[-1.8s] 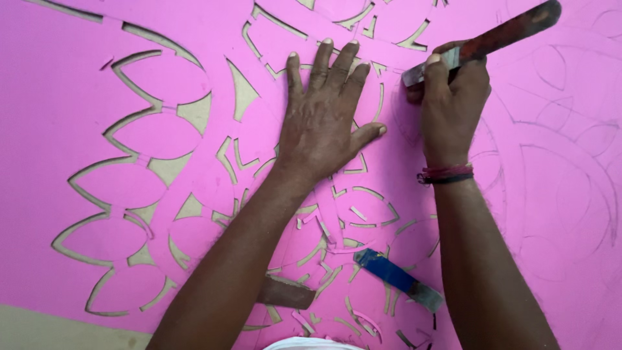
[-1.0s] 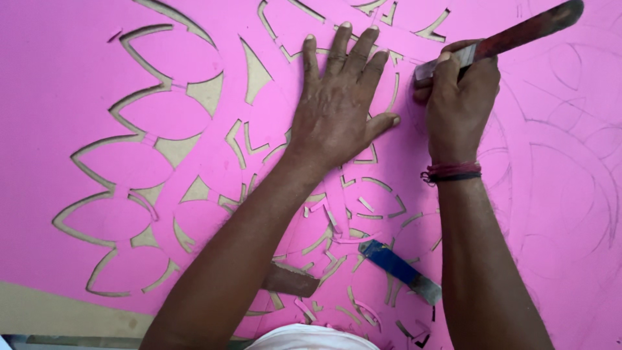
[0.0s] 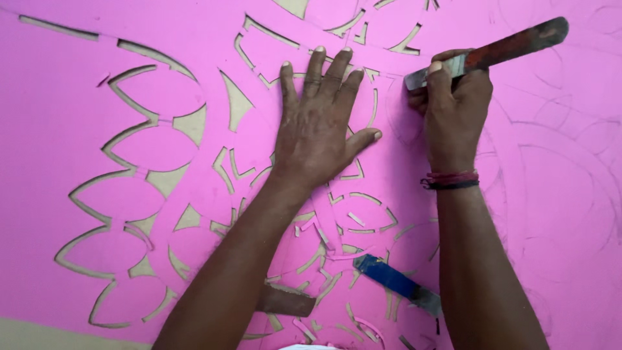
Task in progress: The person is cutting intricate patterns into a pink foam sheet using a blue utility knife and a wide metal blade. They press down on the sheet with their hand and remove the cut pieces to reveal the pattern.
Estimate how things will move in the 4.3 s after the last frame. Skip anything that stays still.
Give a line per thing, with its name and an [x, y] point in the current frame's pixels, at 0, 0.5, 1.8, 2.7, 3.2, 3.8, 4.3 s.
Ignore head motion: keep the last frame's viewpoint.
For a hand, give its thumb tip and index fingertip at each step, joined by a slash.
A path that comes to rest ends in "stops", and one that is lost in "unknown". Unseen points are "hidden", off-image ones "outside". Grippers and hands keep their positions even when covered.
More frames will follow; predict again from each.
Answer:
wide metal blade with dark red handle: [486, 55] [480, 51] [466, 65] [435, 69] [413, 59] [486, 46] [453, 31]
right hand: [438, 62]/[433, 62] [435, 64]/[434, 58] [420, 77]/[417, 78] [400, 82]/[399, 82] [413, 89]/[410, 89] [436, 62]/[431, 65] [408, 51]/[407, 55]

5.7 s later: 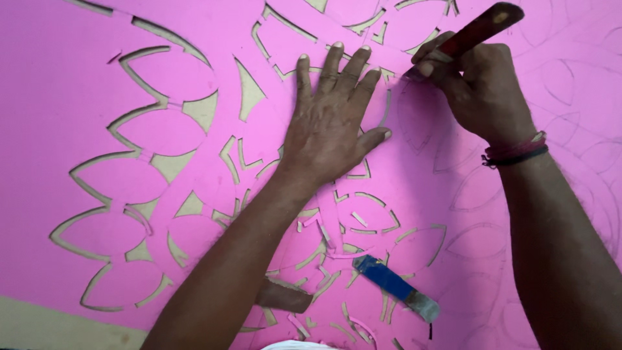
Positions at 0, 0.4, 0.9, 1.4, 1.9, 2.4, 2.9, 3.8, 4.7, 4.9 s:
wide metal blade with dark red handle: [463, 42] [420, 33] [441, 39] [480, 39] [448, 42] [432, 46] [433, 60] [494, 51] [483, 67] [492, 60]
right hand: [423, 64]/[420, 59] [417, 63]/[416, 62] [441, 66]/[444, 71] [440, 61]/[429, 62] [417, 68]/[413, 63] [422, 68]/[414, 72] [426, 74]/[419, 72] [449, 62]/[448, 57] [441, 73]/[436, 76] [447, 65]/[442, 68]

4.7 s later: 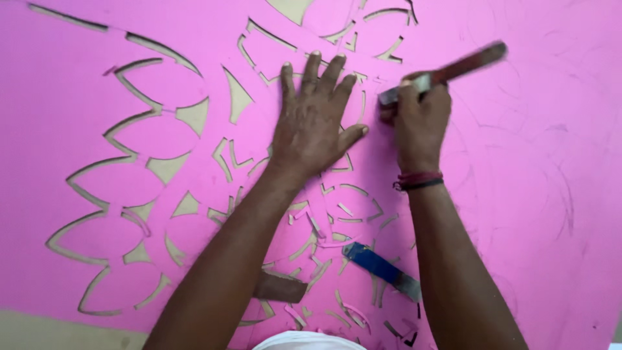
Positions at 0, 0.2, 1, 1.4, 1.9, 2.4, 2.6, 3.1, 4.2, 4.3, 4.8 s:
wide metal blade with dark red handle: [443, 75] [449, 69] [435, 59] [459, 79] [448, 70] [456, 73] [453, 74] [447, 72] [461, 129] [462, 137] [463, 144]
left hand: [367, 130]/[350, 74] [366, 130]/[348, 74] [368, 132]/[352, 72] [370, 129]/[355, 72] [371, 128]/[356, 71] [371, 127]/[355, 69] [371, 126]/[355, 67] [379, 65]/[396, 62] [395, 80]/[390, 78] [393, 81]/[389, 78] [396, 69]/[394, 74]
right hand: [408, 81]/[404, 84] [412, 74]/[408, 76] [404, 75]/[404, 73] [422, 74]/[416, 78] [412, 75]/[409, 84] [419, 73]/[415, 76] [417, 71]/[415, 75] [411, 72]/[405, 70] [430, 118]/[426, 113] [430, 125]/[427, 120] [429, 131]/[428, 124]

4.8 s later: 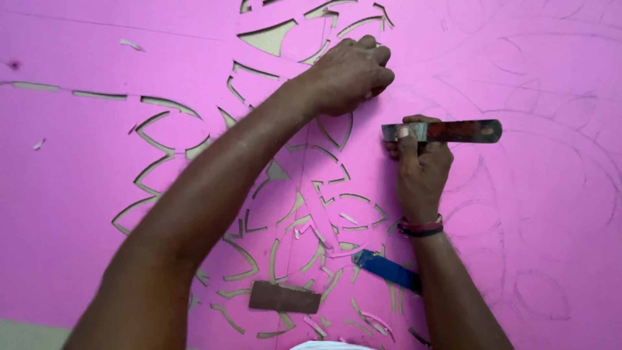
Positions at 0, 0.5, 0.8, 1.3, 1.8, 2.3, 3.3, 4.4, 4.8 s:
wide metal blade with dark red handle: [441, 131] [445, 132] [446, 130] [442, 125] [435, 122] [434, 125] [430, 126] [427, 88] [386, 59]
small bent pink foam scrap: hidden [372, 89] [214, 55] stops
left hand: [370, 86]/[370, 90] [368, 75]/[371, 76] [362, 68]/[371, 64] [376, 97]/[372, 73] [363, 66]/[368, 64] [358, 71]/[365, 66] [358, 94]/[361, 92] [351, 114]/[347, 80] [348, 113]/[341, 75]
right hand: [405, 127]/[405, 122] [410, 125]/[410, 121] [411, 123]/[409, 121] [407, 118]/[406, 115] [402, 116]/[401, 113] [403, 119]/[402, 116] [400, 126]/[399, 121] [393, 90]/[394, 90] [365, 75]/[361, 72]

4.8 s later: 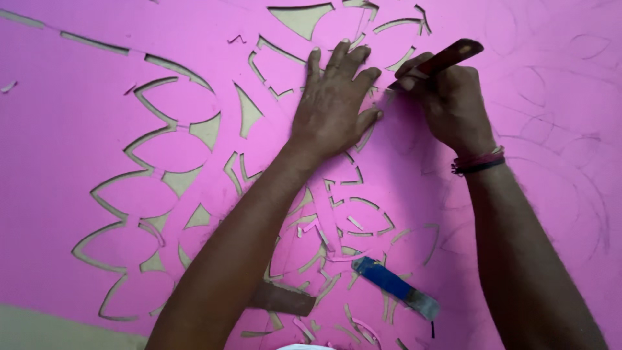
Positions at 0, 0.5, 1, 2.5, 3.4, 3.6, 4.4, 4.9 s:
wide metal blade with dark red handle: [436, 63] [413, 61] [408, 67] [595, 261] [486, 91] [458, 84] [438, 76] [423, 76]
left hand: [377, 116]/[375, 70] [377, 114]/[375, 69] [376, 113]/[376, 70] [475, 239]/[494, 180] [371, 165]/[356, 112] [370, 161]/[356, 110] [369, 159]/[356, 109] [370, 165]/[358, 111]
right hand: [408, 79]/[404, 74] [391, 78]/[390, 73] [407, 83]/[396, 79] [602, 265]/[601, 256] [442, 90]/[441, 89] [419, 90]/[417, 91] [407, 90]/[406, 95] [405, 92]/[400, 93]

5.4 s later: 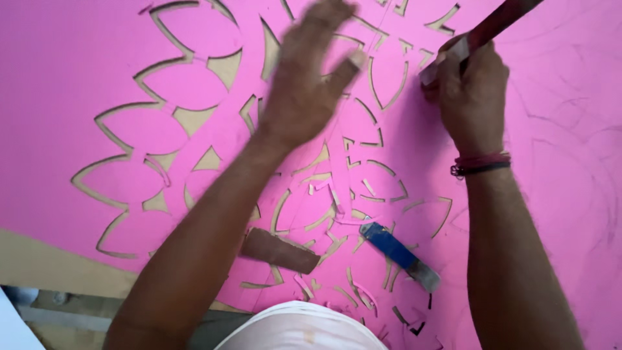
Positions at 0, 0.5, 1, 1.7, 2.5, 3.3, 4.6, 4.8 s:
wide metal blade with dark red handle: [484, 33] [466, 37] [463, 43] [469, 44] [449, 52] [456, 59] [475, 80] [525, 60]
left hand: [367, 60]/[359, 2] [397, 145]/[385, 61] [397, 148]/[385, 71] stops
right hand: [453, 50]/[446, 52] [444, 53]/[439, 50] [447, 50]/[442, 52] [446, 51]/[445, 52] [441, 53]/[428, 58] [439, 78]/[433, 77] [444, 116]/[441, 110] [468, 69]/[466, 67]

